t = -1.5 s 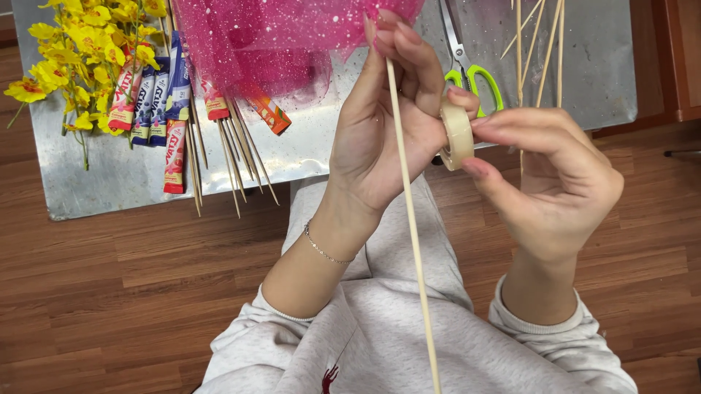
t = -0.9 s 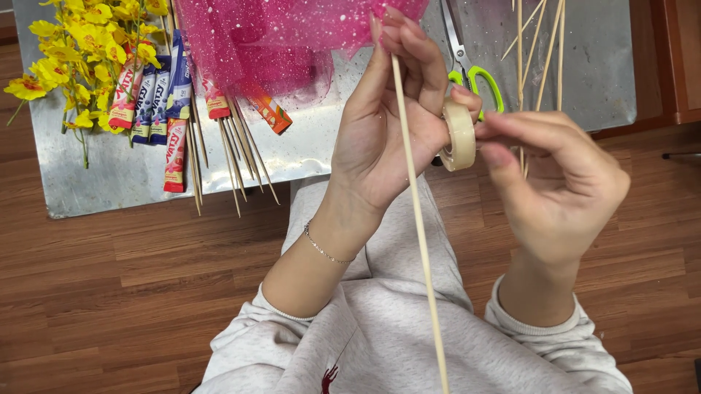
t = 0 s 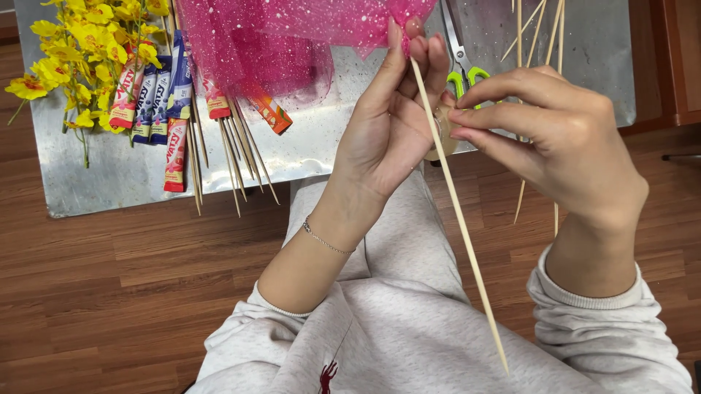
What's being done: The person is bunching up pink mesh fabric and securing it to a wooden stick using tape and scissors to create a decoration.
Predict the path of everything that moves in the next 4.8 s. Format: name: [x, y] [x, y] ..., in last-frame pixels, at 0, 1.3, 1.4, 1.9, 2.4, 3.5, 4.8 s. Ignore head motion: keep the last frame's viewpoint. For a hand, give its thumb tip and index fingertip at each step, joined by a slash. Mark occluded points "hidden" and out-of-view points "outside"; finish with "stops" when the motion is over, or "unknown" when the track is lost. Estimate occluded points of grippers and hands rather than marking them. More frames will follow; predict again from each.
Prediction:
pink glitter mesh piece: [350, 20] [306, 24] [306, 28] [322, 31] [328, 34] [326, 21] [349, 21]
wooden skewer stick: [458, 208] [429, 222] [431, 222] [432, 225] [437, 227] [431, 216] [425, 214]
roll of clear tape: [442, 131] [456, 121] [456, 124] [459, 132] [463, 132] [461, 134] [454, 132]
left hand: [392, 47]/[415, 30] [375, 45]/[391, 29] [379, 52]/[397, 33] [383, 62]/[407, 52] [380, 73]/[397, 71] [385, 40]/[398, 22] [385, 38]/[387, 18]
right hand: [461, 135]/[462, 121] [445, 154]/[480, 118] [445, 156]/[474, 128] [447, 164]/[479, 144] [453, 163]/[495, 133] [447, 171]/[493, 143] [451, 166]/[485, 149]

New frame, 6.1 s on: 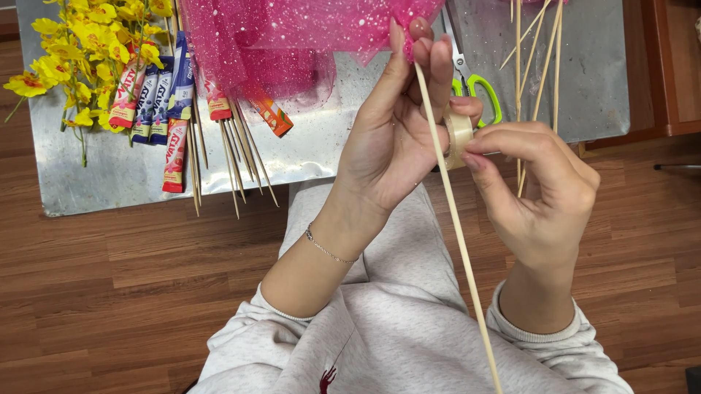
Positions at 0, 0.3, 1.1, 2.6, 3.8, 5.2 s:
pink glitter mesh piece: [350, 24] [350, 25] [391, 22] [421, 25] [440, 33] [459, 38]
wooden skewer stick: [457, 221] [464, 219] [475, 211] [461, 185] [454, 160] [464, 155]
roll of clear tape: [457, 140] [454, 140] [447, 152] [434, 147] [421, 133] [426, 140]
left hand: [397, 43]/[416, 31] [400, 47]/[422, 29] [416, 55]/[447, 41] [425, 65]/[453, 49] [442, 70]/[465, 62] [455, 80]/[475, 66]
right hand: [458, 157]/[476, 140] [461, 158]/[472, 143] [461, 131]/[463, 123] [449, 136]/[445, 124] [433, 129]/[437, 113] [430, 136]/[445, 121]

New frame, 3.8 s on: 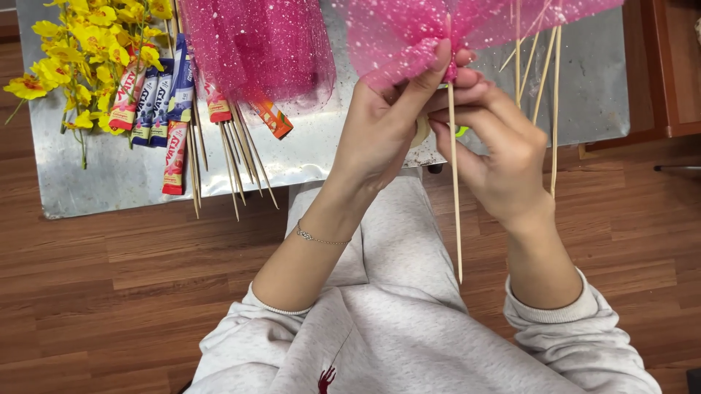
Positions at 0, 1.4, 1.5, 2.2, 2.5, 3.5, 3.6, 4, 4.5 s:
pink glitter mesh piece: [438, 31] [458, 35] [460, 37] [406, 28] [445, 32] [320, 23] [314, 23] [304, 24] [327, 26]
wooden skewer stick: [453, 159] [463, 153] [465, 156] [459, 181] [468, 166] [441, 218] [440, 216] [430, 208] [459, 202]
roll of clear tape: [421, 131] [425, 138] [430, 137] [442, 136] [444, 140] [465, 140] [465, 136] [455, 117] [447, 113]
left hand: [441, 68]/[464, 59] [454, 78]/[474, 64] [457, 82]/[475, 62] [420, 55]/[461, 46] [440, 75]/[479, 65] [390, 39]/[402, 13] [387, 35]/[402, 8] [368, 27]/[373, 6] [379, 34]/[385, 18]
right hand: [433, 128]/[437, 111] [430, 135]/[445, 120] [438, 128]/[455, 112] [459, 135]/[470, 122] [460, 139]/[473, 122] [448, 173]/[493, 129] [445, 176]/[492, 129] [449, 158]/[481, 126] [439, 152]/[469, 109]

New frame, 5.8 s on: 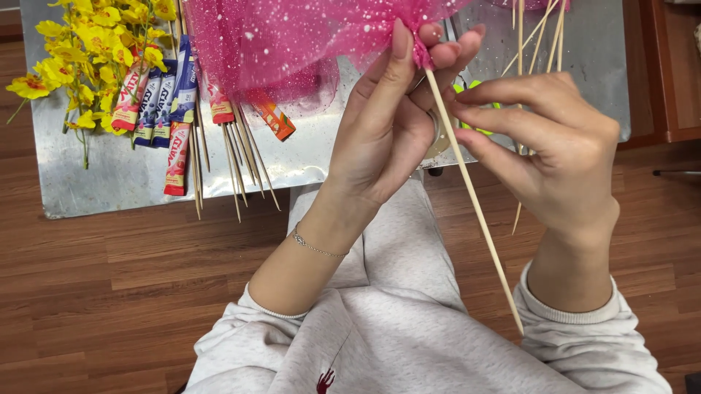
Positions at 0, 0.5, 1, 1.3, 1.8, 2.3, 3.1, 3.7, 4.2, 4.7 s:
pink glitter mesh piece: [345, 31] [351, 30] [362, 31] [396, 37] [385, 38] [369, 39] [391, 43] [402, 43] [449, 54] [450, 75]
wooden skewer stick: [467, 181] [461, 191] [462, 180] [466, 153] [457, 151] [453, 159] [456, 144] [455, 144] [444, 153] [392, 172]
roll of clear tape: [440, 129] [440, 133] [439, 133] [436, 125] [433, 126] [432, 132] [429, 124] [430, 131] [426, 142] hidden
left hand: [395, 44]/[434, 38] [396, 49]/[434, 46] [399, 51]/[438, 49] [418, 75]/[463, 65] [414, 71]/[447, 60] [405, 62]/[440, 55] [414, 77]/[470, 78] [418, 81]/[472, 73] [430, 100]/[457, 97] [405, 104]/[421, 126]
right hand: [450, 128]/[459, 114] [453, 137]/[464, 116] [454, 132]/[462, 110] [444, 125]/[453, 114] [458, 111]/[463, 100] [442, 121]/[446, 121] [444, 130]/[448, 118] [436, 132]/[460, 117] [449, 125]/[458, 112] [454, 124]/[450, 91]

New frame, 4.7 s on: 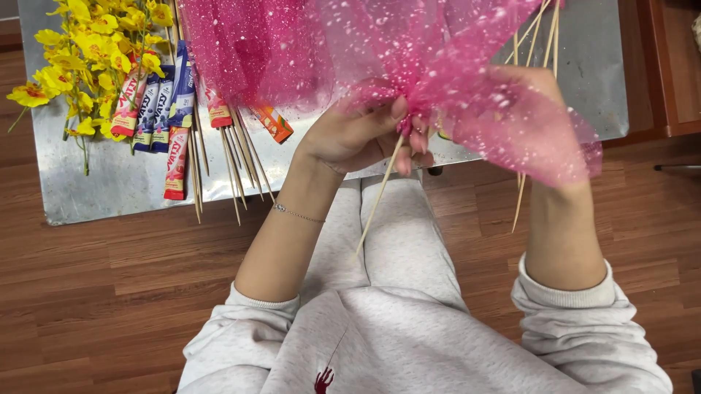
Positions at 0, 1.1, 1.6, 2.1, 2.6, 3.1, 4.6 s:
pink glitter mesh piece: [444, 77] [460, 70] [465, 84] [436, 99] [429, 99] [389, 84] hidden
wooden skewer stick: [388, 173] [385, 167] [373, 171] [354, 182] [347, 186] [327, 181] [393, 103]
roll of clear tape: hidden hidden hidden hidden [394, 125] [388, 103] [386, 42]
green-handled scissors: [475, 60] [475, 60] [475, 60] [475, 60] [475, 60] [475, 60] [504, 89]
left hand: [399, 105]/[415, 127] [418, 111]/[428, 126] [408, 137]/[412, 143] [361, 138]/[390, 89] [362, 141]/[358, 148] [344, 93]/[339, 115] outside
right hand: [449, 125]/[444, 93] [447, 111]/[448, 96] [462, 107]/[459, 88] [512, 60]/[506, 60] [502, 59]/[495, 63] [489, 72]/[488, 76] [502, 124]/[527, 82]

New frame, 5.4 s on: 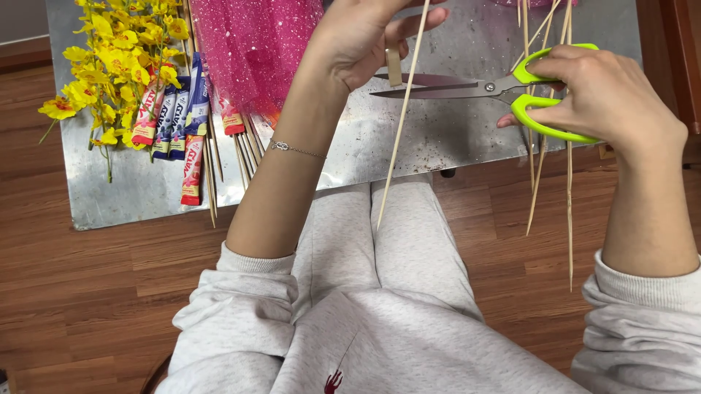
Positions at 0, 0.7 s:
right hand: [510, 131]/[537, 77] [512, 141]/[539, 93]

